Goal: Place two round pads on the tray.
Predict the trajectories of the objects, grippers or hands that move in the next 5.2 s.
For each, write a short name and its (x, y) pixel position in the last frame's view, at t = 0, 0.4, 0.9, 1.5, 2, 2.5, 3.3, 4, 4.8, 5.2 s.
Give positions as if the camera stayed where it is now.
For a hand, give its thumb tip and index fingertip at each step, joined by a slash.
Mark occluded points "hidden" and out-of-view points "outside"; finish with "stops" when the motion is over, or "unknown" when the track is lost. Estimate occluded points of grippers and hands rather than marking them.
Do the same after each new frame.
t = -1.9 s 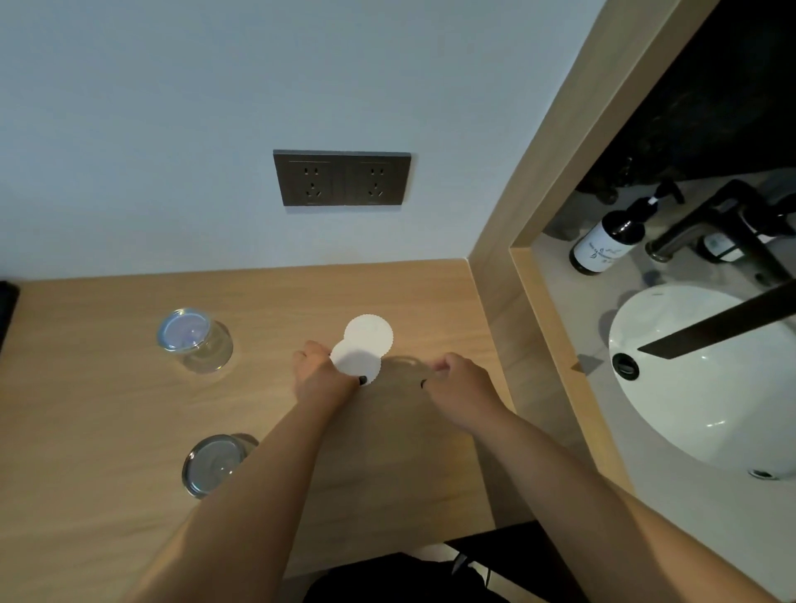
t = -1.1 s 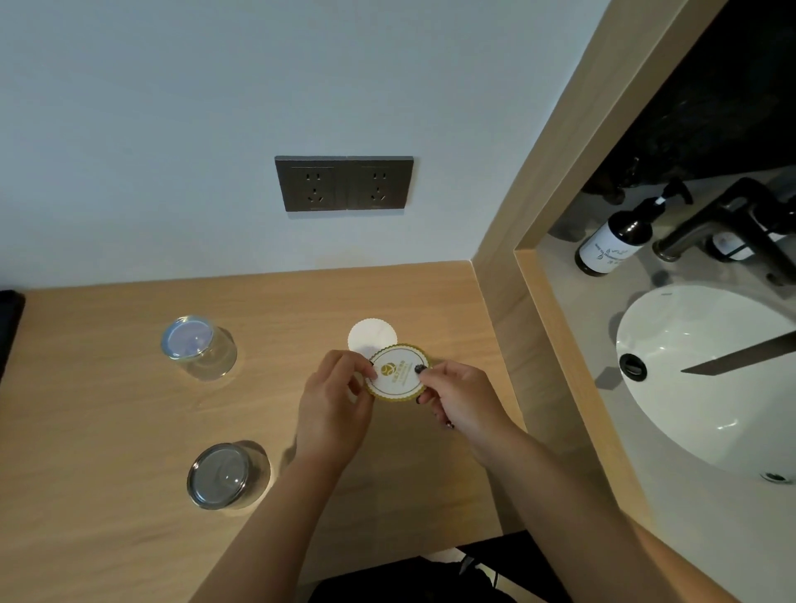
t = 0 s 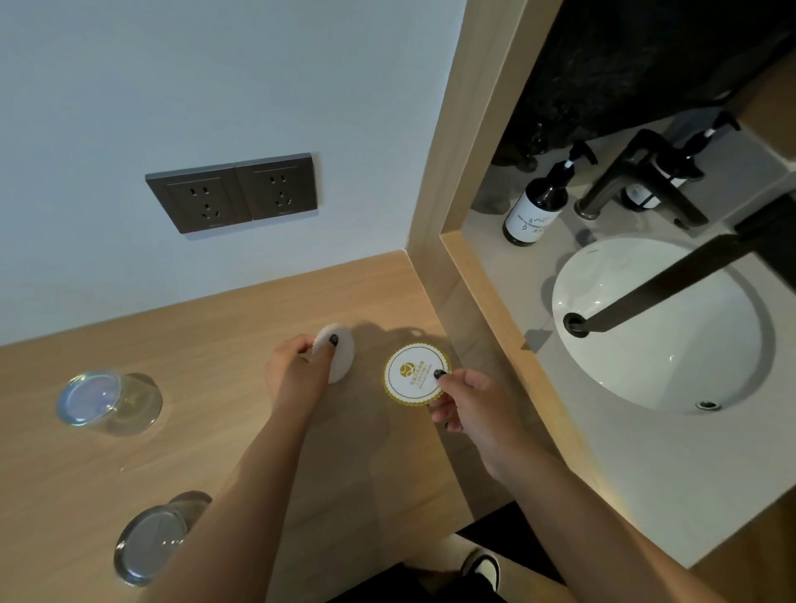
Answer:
round white pad with gold rim: (415, 374) (488, 427) outside outside outside outside outside outside outside outside
round white pad with gold rim: (332, 353) (409, 390) outside outside outside outside outside outside outside outside
left hand: (329, 340)/(331, 348) (391, 400)/(401, 399) outside outside outside outside outside outside outside outside
right hand: (438, 377)/(430, 388) (508, 425)/(509, 392) outside outside outside outside outside outside outside outside

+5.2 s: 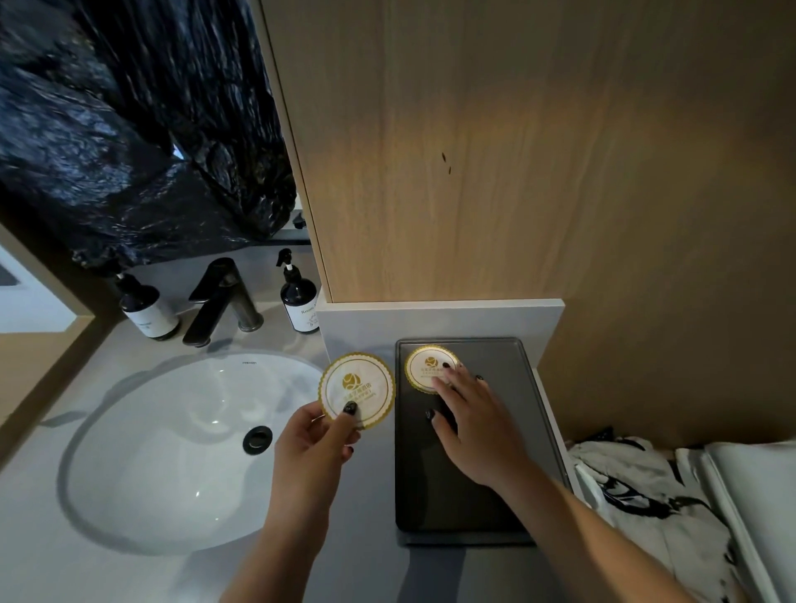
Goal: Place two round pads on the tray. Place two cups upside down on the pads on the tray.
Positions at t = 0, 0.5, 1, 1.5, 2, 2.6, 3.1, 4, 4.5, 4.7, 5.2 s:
round white pad with gold rim: (357, 390) (438, 395) (504, 393) (496, 396) (493, 372) stops
left hand: (353, 406)/(348, 401) (430, 409)/(425, 402) (467, 420)/(457, 383) (461, 420)/(438, 384) (461, 420)/(445, 395) (463, 418)/(446, 387) (466, 414)/(448, 375) (378, 385)/(339, 335) (219, 472)/(175, 421) (87, 548)/(52, 486) outside
right hand: (436, 409)/(431, 372) (474, 401)/(473, 381) (521, 395)/(529, 378) (507, 438)/(496, 412) (495, 412)/(488, 386) (487, 410)/(486, 382) (492, 412)/(487, 380) (411, 365)/(399, 322) (266, 448)/(265, 390) (160, 508)/(179, 436) outside

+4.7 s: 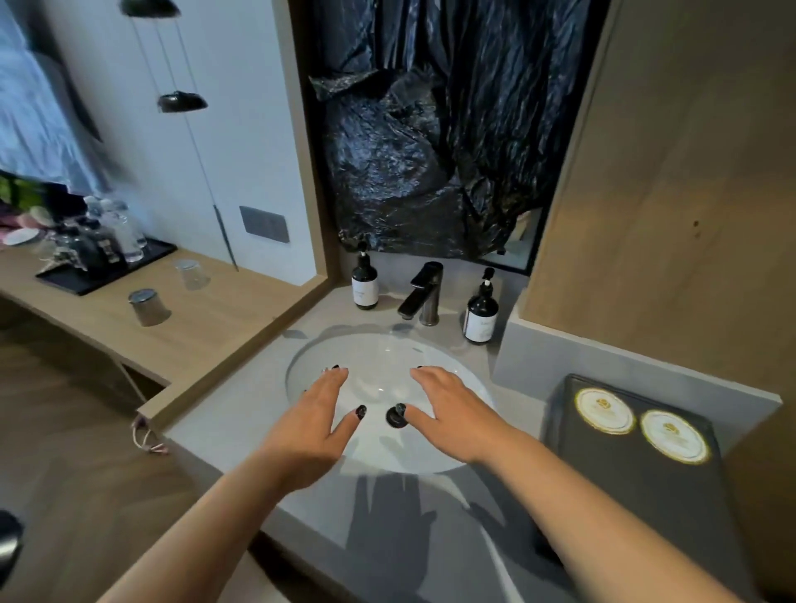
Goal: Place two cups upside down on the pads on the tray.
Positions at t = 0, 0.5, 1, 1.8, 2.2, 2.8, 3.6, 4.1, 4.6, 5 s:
smoky gray glass cup: (148, 306) (148, 306) (148, 306) (148, 306) (148, 306) (150, 304) (157, 261) (158, 233) (176, 253) (188, 266)
left hand: (360, 405)/(344, 360) (181, 404)/(183, 361) (116, 376)/(118, 338) (110, 299)/(110, 278) (107, 293)/(117, 273) (138, 304)/(152, 286) (149, 252)/(155, 246) (154, 216)/(161, 222) (174, 253)/(182, 246) (183, 276)/(195, 267)
right hand: (401, 403)/(412, 366) (226, 404)/(258, 366) (158, 364)/(188, 335) (142, 293)/(165, 278) (127, 292)/(151, 282) (138, 289)/(164, 282) (139, 257)/(166, 239) (131, 231)/(160, 216) (158, 245)/(171, 246) (173, 253)/(183, 262)

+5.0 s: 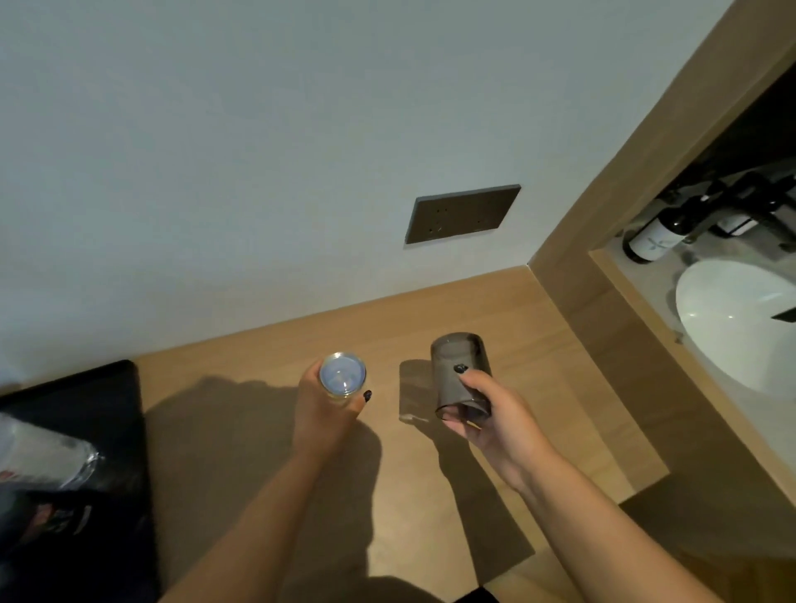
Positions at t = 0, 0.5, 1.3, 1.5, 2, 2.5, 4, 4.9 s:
smoky gray glass cup: (461, 375) (456, 361) (758, 503) outside outside outside outside outside
clear iridescent glass cup: (342, 379) (331, 378) (487, 424) (609, 469) outside outside outside outside
left hand: (372, 397)/(339, 367) (343, 364)/(329, 358) (479, 369)/(514, 399) (629, 416)/(648, 442) outside outside outside outside
right hand: (458, 377)/(450, 376) (456, 361)/(439, 358) outside/(688, 412) outside outside outside outside outside

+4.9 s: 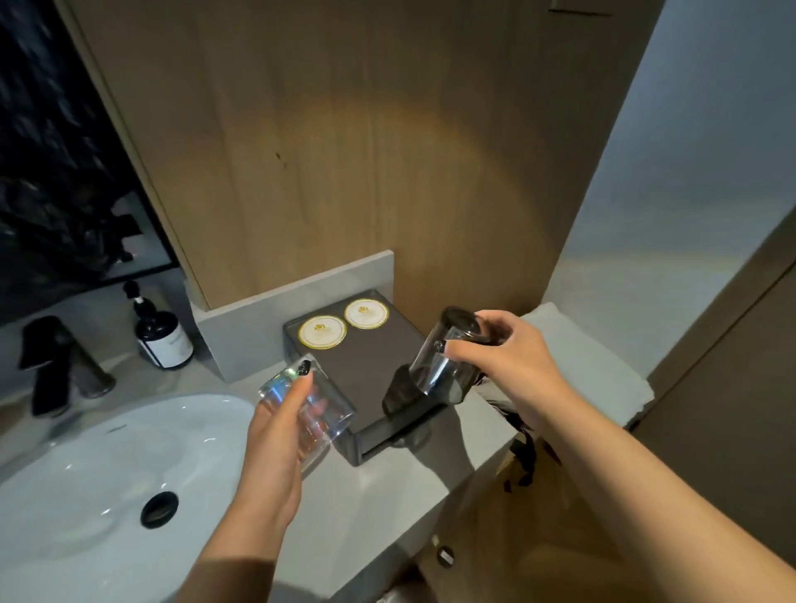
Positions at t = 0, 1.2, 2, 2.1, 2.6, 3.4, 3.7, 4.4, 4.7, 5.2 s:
smoky gray glass cup: (450, 356) (322, 301) (320, 312) (319, 312) (319, 313) (327, 295) stops
clear iridescent glass cup: (307, 404) (274, 385) (268, 390) (267, 390) (266, 389) (346, 320) (380, 319) (390, 271) (371, 285) (369, 289)
left hand: (312, 373)/(312, 371) (267, 360)/(262, 366) (259, 366)/(255, 368) (259, 366)/(255, 369) (259, 362)/(251, 373) (378, 339)/(344, 303) (409, 338)/(358, 293) (393, 339)/(376, 323) (393, 340)/(370, 315) (392, 340)/(371, 314)
right hand: (442, 350)/(460, 323) (308, 304)/(313, 289) (307, 317)/(311, 291) (306, 317)/(310, 289) (307, 319)/(314, 286) (348, 310)/(337, 294) (380, 323)/(371, 300) (385, 268)/(383, 246) (367, 283)/(361, 259) (365, 290)/(361, 265)

